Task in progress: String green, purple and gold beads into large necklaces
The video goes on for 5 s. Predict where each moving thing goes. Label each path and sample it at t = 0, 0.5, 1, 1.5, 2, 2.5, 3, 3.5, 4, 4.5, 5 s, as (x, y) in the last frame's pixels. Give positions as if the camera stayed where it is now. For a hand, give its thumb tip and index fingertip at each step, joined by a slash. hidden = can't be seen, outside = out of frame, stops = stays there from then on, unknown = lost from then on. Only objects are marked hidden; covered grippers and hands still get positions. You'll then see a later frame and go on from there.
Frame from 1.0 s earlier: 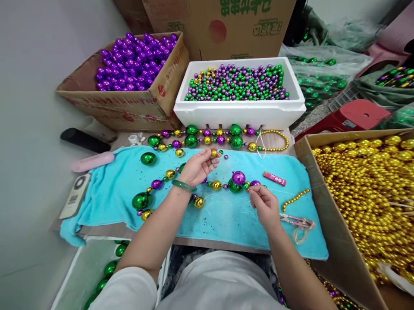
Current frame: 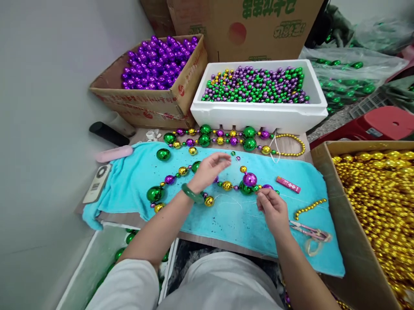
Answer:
large green bead: (163, 155) (162, 153) (202, 154) (211, 159) (226, 169) (225, 173) (241, 197) (258, 201) stops
small gold bead: (243, 170) (245, 170) (227, 180) (229, 179) (235, 181) (234, 185) (239, 193) (244, 200) (250, 208) stops
small purple bead: (238, 158) (238, 158) (238, 158) (238, 158) (238, 158) (238, 158) (238, 158) (237, 156) (235, 152) (234, 149) (232, 149)
unfinished multicolor bead necklace: (196, 168) (199, 168) (194, 176) (196, 176) (196, 170) (197, 170) (201, 171) (201, 172) (202, 168) (200, 168) (198, 168)
long thin beading needle: hidden hidden hidden hidden hidden hidden (247, 181) (253, 169) (260, 172) (256, 176) (253, 175)
left hand: (225, 159)/(224, 154) (172, 157)/(165, 149) (195, 149)/(206, 151) (207, 158)/(206, 154) (226, 175)/(221, 160) (220, 164)/(220, 165) (249, 181)/(249, 182) (242, 141)/(241, 145) (242, 161)/(242, 158) (232, 147)/(236, 146) (232, 148)/(234, 147)
right hand: (258, 192)/(257, 195) (257, 196)/(256, 197) (248, 202)/(249, 205) (248, 202)/(249, 202) (250, 204)/(251, 193) (247, 206)/(244, 196) (251, 196)/(247, 187) (261, 190)/(257, 192) (270, 191)/(269, 191) (266, 190)/(265, 193) (266, 191)/(266, 194)

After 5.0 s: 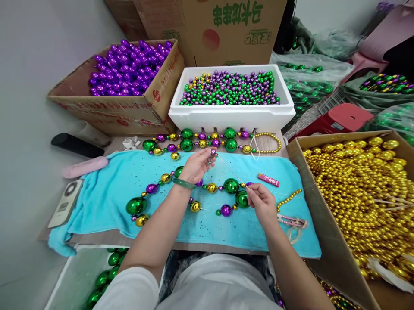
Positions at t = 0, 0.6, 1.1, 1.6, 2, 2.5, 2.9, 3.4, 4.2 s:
medium gold bead: (175, 156) (186, 154) (198, 152) (202, 154) (205, 157) (240, 175) (245, 177) (243, 176) (243, 205)
small purple bead: (213, 152) (228, 170) (241, 187) (240, 187) (241, 187) (247, 183) (250, 185) (249, 183) hidden
unfinished multicolor bead necklace: (180, 173) (182, 174) (183, 176) (181, 177) (181, 177) (182, 174) (183, 172) (182, 173) (186, 180)
long thin beading needle: (235, 175) (231, 173) (230, 174) (223, 172) (225, 173) (229, 163) (235, 165) (233, 165) hidden
left hand: (213, 150)/(216, 149) (183, 157)/(185, 154) (194, 148)/(199, 151) (198, 149)/(205, 153) (203, 152)/(207, 154) (218, 162)/(221, 156) (221, 152)/(222, 151) (218, 150)/(219, 147) (247, 170)/(251, 176)

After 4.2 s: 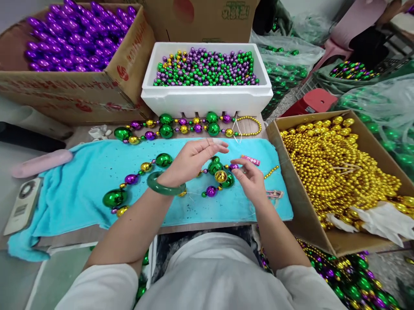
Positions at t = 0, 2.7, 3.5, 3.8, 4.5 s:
large green bead: (228, 180) (228, 180) (106, 190) (109, 196) (109, 196)
medium gold bead: (221, 176) (142, 185) (121, 198) (115, 202) (115, 202)
unfinished multicolor bead necklace: (164, 161) (160, 171) (163, 168) (161, 171) (159, 169)
long thin beading needle: hidden hidden hidden (285, 148) (266, 152)
left hand: (224, 144)/(229, 151) (183, 192)/(178, 195) (140, 188)/(138, 190) (188, 192)/(192, 182) (213, 193)/(211, 196)

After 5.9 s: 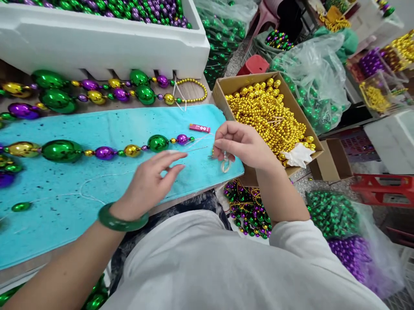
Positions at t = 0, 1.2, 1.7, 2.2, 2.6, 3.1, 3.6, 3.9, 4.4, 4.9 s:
strand of small gold beads: hidden (220, 113) (178, 76) (189, 169) (186, 169) (182, 168) (189, 166) (209, 152) (209, 155) (207, 157)
small pink scissors: (222, 158) (222, 158) (222, 158) (222, 158) (219, 147) (208, 127) (215, 135) (222, 175) (216, 194) (216, 194)
right hand: (214, 142)/(219, 144) (252, 101)/(253, 101) (344, 34)/(311, 65) (232, 145)/(229, 143) (221, 147)/(223, 148) (204, 134)/(206, 126) (202, 136)/(210, 139) (224, 167)/(215, 169) (214, 190)/(208, 191) (215, 190)/(210, 192)

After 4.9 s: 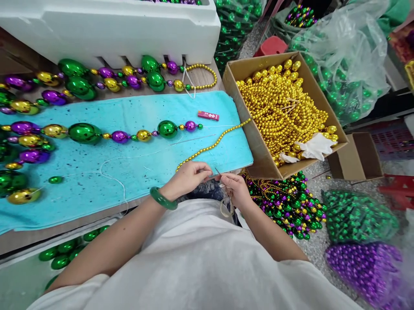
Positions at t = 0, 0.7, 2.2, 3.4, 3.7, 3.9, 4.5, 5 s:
unfinished multicolor bead necklace: (85, 133) (85, 133) (84, 133) (70, 129) (70, 131) (70, 130) (62, 131) (63, 132)
strand of small gold beads: (215, 144) (212, 145) (206, 139) (205, 138) (205, 138) (205, 138) (204, 130) (185, 151)
small pink scissors: (222, 179) (233, 145) (179, 146) stops
left hand: (212, 172)/(211, 179) (177, 154)/(178, 158) (167, 149)/(170, 151) (159, 145)/(162, 147) (159, 146)/(163, 148) (159, 145)/(162, 147) (160, 148)/(166, 151) (167, 152)/(170, 155)
right hand: (221, 177)/(217, 179) (227, 146)/(227, 148) (179, 150)/(184, 153) (158, 149)/(164, 153) (156, 151)/(164, 154) (157, 151)/(164, 152) (164, 136)/(169, 140) (173, 134)/(176, 137)

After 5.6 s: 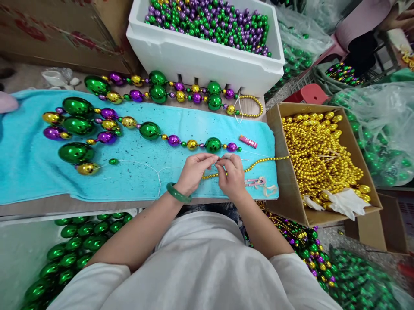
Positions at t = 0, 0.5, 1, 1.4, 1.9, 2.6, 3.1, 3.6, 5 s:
left hand: (220, 158)/(218, 158) (217, 159)/(216, 160) (219, 163)/(217, 165) (219, 170)/(214, 173) (212, 163)/(214, 165) stops

